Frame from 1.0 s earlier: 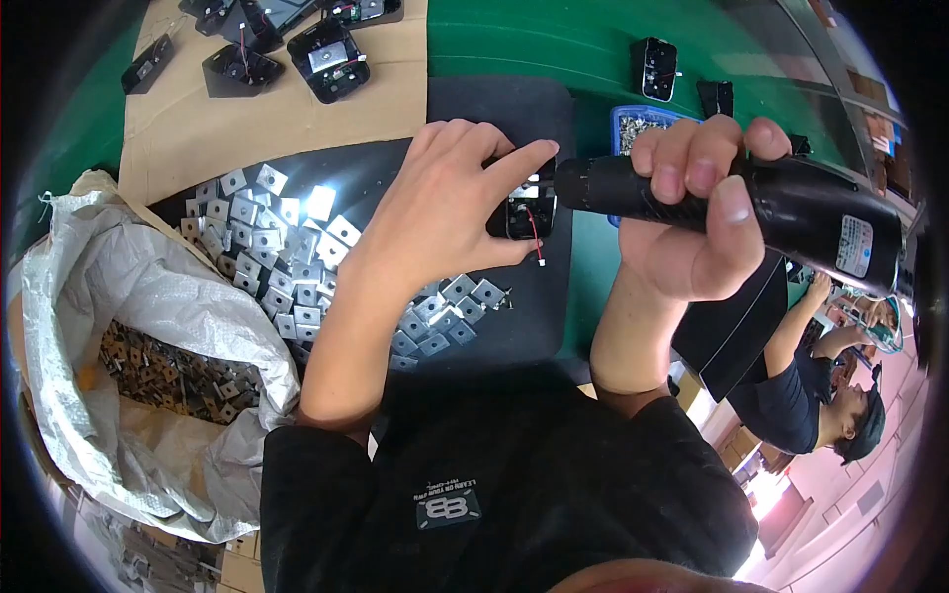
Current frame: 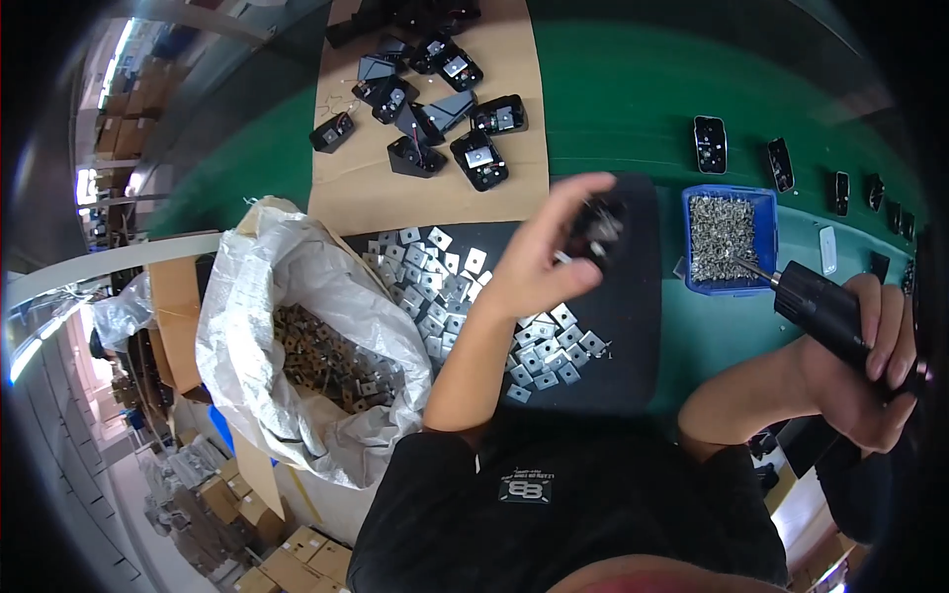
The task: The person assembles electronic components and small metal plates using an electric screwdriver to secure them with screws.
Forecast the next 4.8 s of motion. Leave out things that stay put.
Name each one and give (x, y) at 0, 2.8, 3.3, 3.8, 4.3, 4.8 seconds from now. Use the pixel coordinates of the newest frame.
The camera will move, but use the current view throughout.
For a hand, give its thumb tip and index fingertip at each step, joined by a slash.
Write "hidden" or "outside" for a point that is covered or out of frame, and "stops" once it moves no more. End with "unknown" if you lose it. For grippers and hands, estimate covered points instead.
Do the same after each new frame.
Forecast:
black electric screwdriver: (838, 319) hidden (779, 326) (773, 319) (809, 288) (829, 301)
small silver screw: hidden (636, 300) (643, 297) (641, 295) (680, 266) (730, 270)
left hand: (603, 280)/(598, 178) (627, 310)/(628, 292) (633, 309)/(627, 289) (632, 308)/(631, 288) (544, 316)/(555, 291) (547, 328)/(556, 308)

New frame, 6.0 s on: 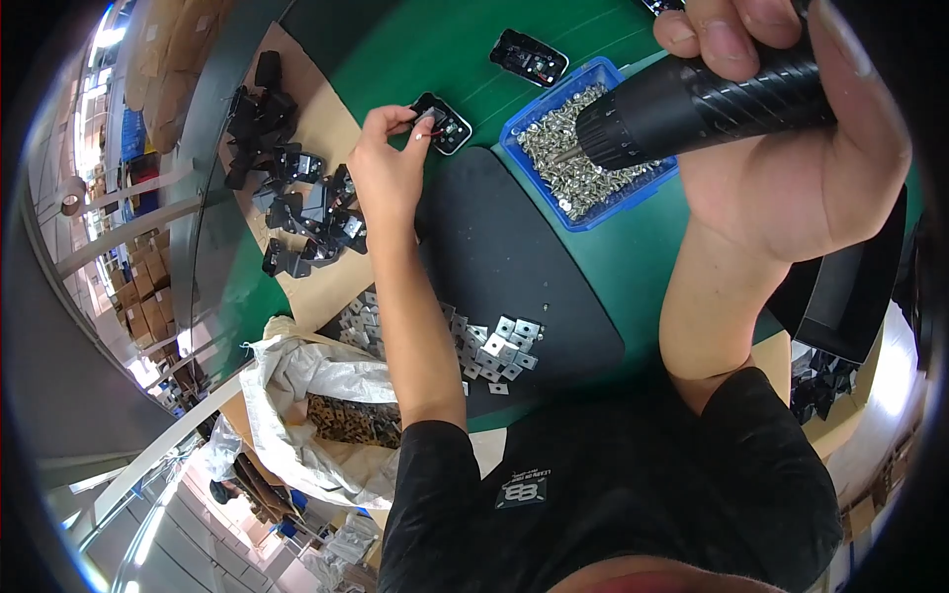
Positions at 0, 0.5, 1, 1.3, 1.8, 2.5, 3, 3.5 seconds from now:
black electric screwdriver: (727, 101) (703, 92) (694, 84) (648, 88) (515, 117) (479, 115) (482, 116) (465, 134)
black plastic electronics housing: (440, 123) (431, 131) (408, 144) (475, 237) stops
square metal plate: (426, 117) (436, 122) (419, 126) (492, 216) (495, 207) stops
small silver screw: (555, 160) (522, 185) (505, 195) (488, 206) (450, 244) (447, 241) (449, 241) (440, 246)
left hand: (430, 125)/(412, 113) (435, 128)/(405, 115) (419, 133)/(397, 123) (484, 219)/(454, 184) (526, 241)/(472, 181) (535, 240)/(478, 182) stops

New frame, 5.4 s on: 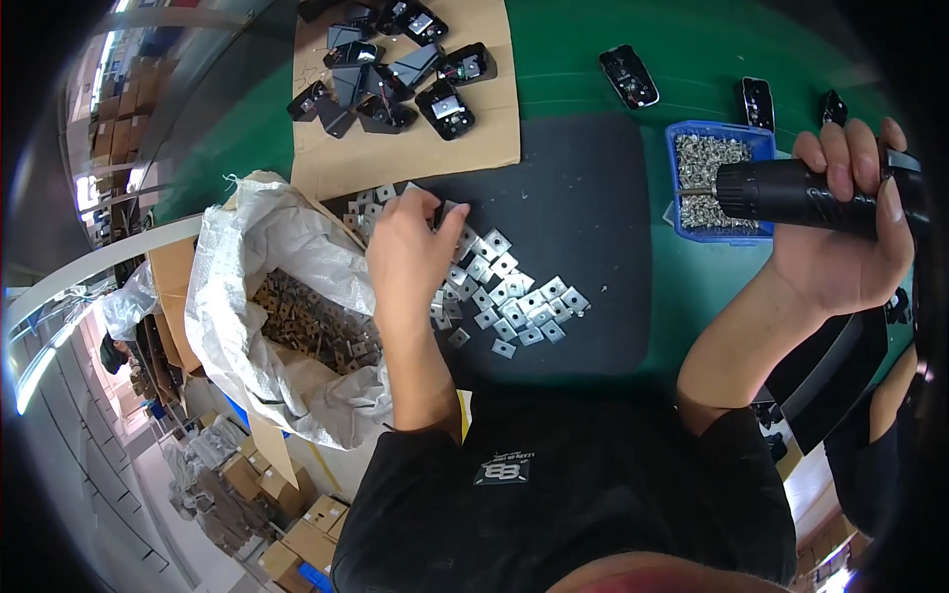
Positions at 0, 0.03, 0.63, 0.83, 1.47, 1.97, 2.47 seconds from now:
black electric screwdriver: (823, 194) (823, 197) (850, 229) (861, 247) (881, 216) (873, 214) (841, 181)
black plastic electronics housing: (629, 76) (629, 76) (629, 76) (629, 76) (625, 69) (597, 84) (556, 206)
square metal plate: (451, 211) (452, 211) (521, 164) (571, 91) hidden hidden hidden
left hand: (458, 206)/(433, 203) (458, 215)/(431, 212) (519, 171)/(504, 166) (568, 98)/(555, 90) (592, 84)/(578, 69) (569, 96)/(561, 70) (576, 180)/(580, 153)

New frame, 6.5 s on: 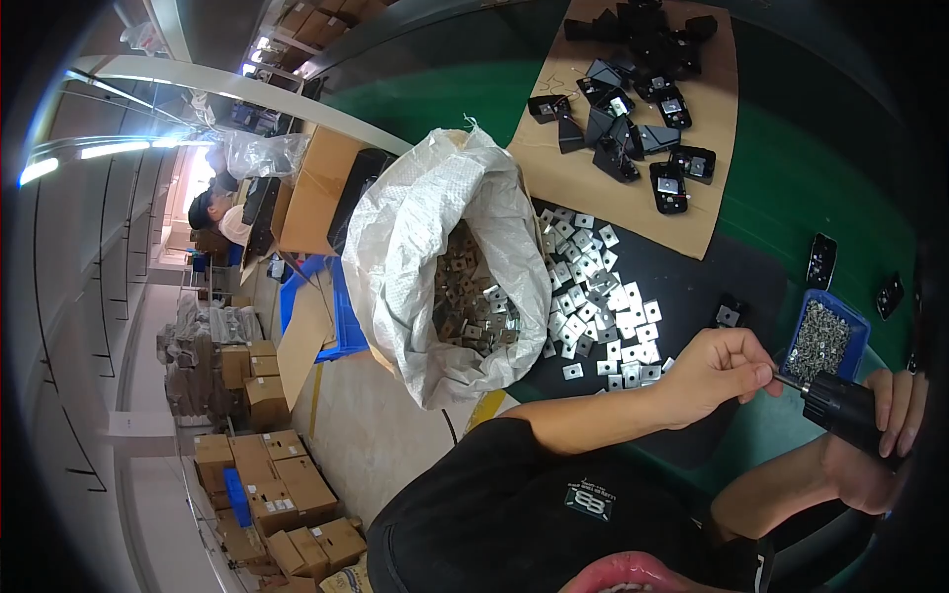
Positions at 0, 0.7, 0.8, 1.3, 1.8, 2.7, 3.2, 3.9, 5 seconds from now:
black electric screwdriver: (860, 415) (860, 428) (859, 428) (862, 408) (857, 385) (867, 317) (855, 291) (848, 297) (842, 296)
small silver screw: (773, 374) (751, 373) (749, 373) (743, 365) (743, 352) (760, 295) (747, 288) hidden (741, 298)
left hand: (763, 376)/(764, 375) (744, 387)/(741, 358) (743, 388)/(740, 360) (745, 377)/(745, 353) (740, 359)/(750, 329) (723, 349)/(751, 285) stops

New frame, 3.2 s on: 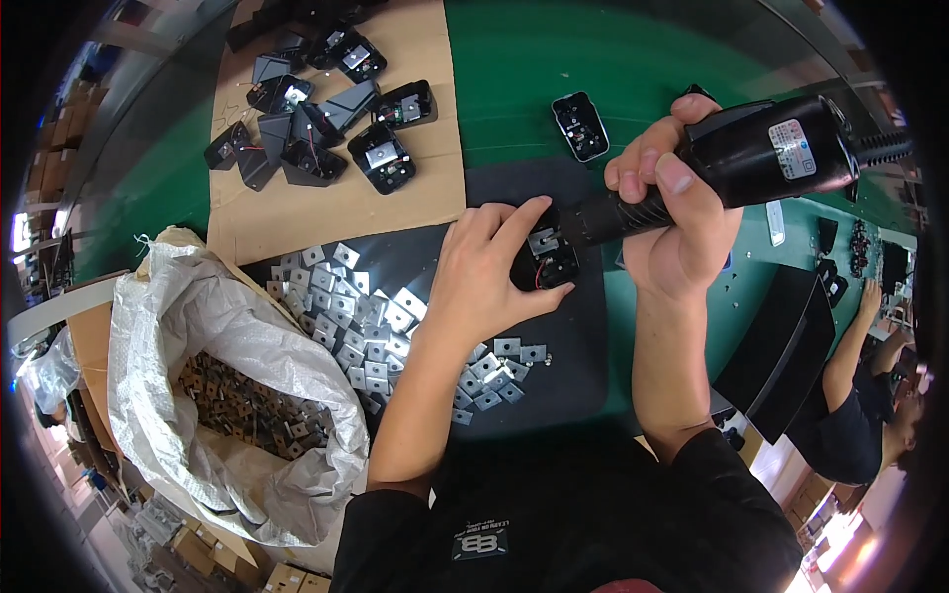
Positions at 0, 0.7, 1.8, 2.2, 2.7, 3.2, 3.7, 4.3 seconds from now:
black electric screwdriver: (719, 168) (712, 182) (701, 182) (696, 179) (695, 185) (692, 183) (674, 194) (768, 253)
black plastic electronics housing: (547, 252) (546, 256) (545, 249) (545, 249) (546, 248) (545, 249) (544, 250) (504, 231)
square metal plate: (544, 242) (542, 244) (542, 238) (543, 238) (544, 237) (543, 237) (541, 236) (506, 223)
right hand: (665, 169)/(669, 94) (609, 195)/(635, 139) (678, 144)/(677, 88) (662, 144)/(667, 88) (666, 145)/(670, 91) (664, 142)/(669, 89) (592, 176)/(636, 123) (853, 269)/(845, 168)

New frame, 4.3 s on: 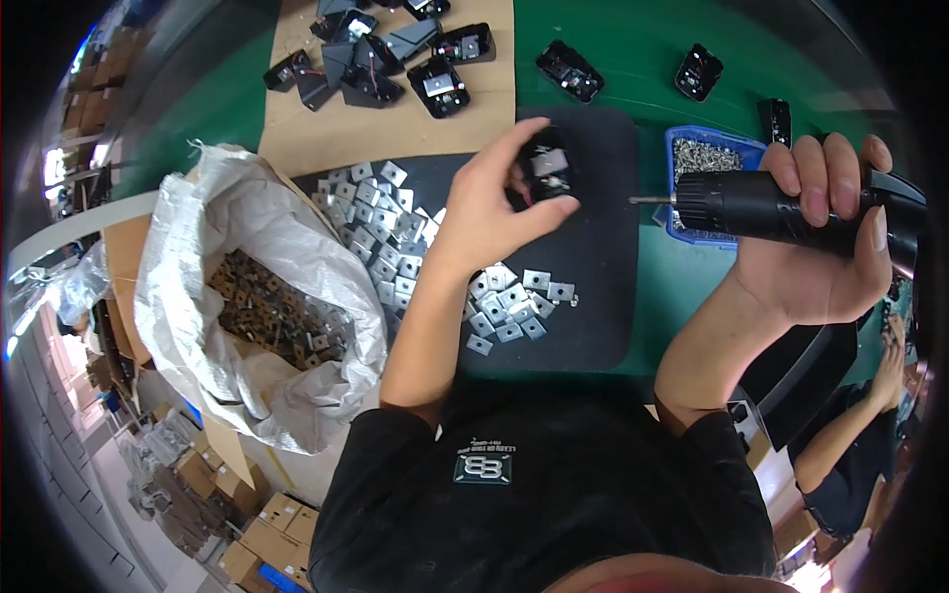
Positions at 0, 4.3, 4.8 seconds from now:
left hand: (566, 208)/(540, 130) (552, 249)/(541, 234) (541, 302)/(530, 292)

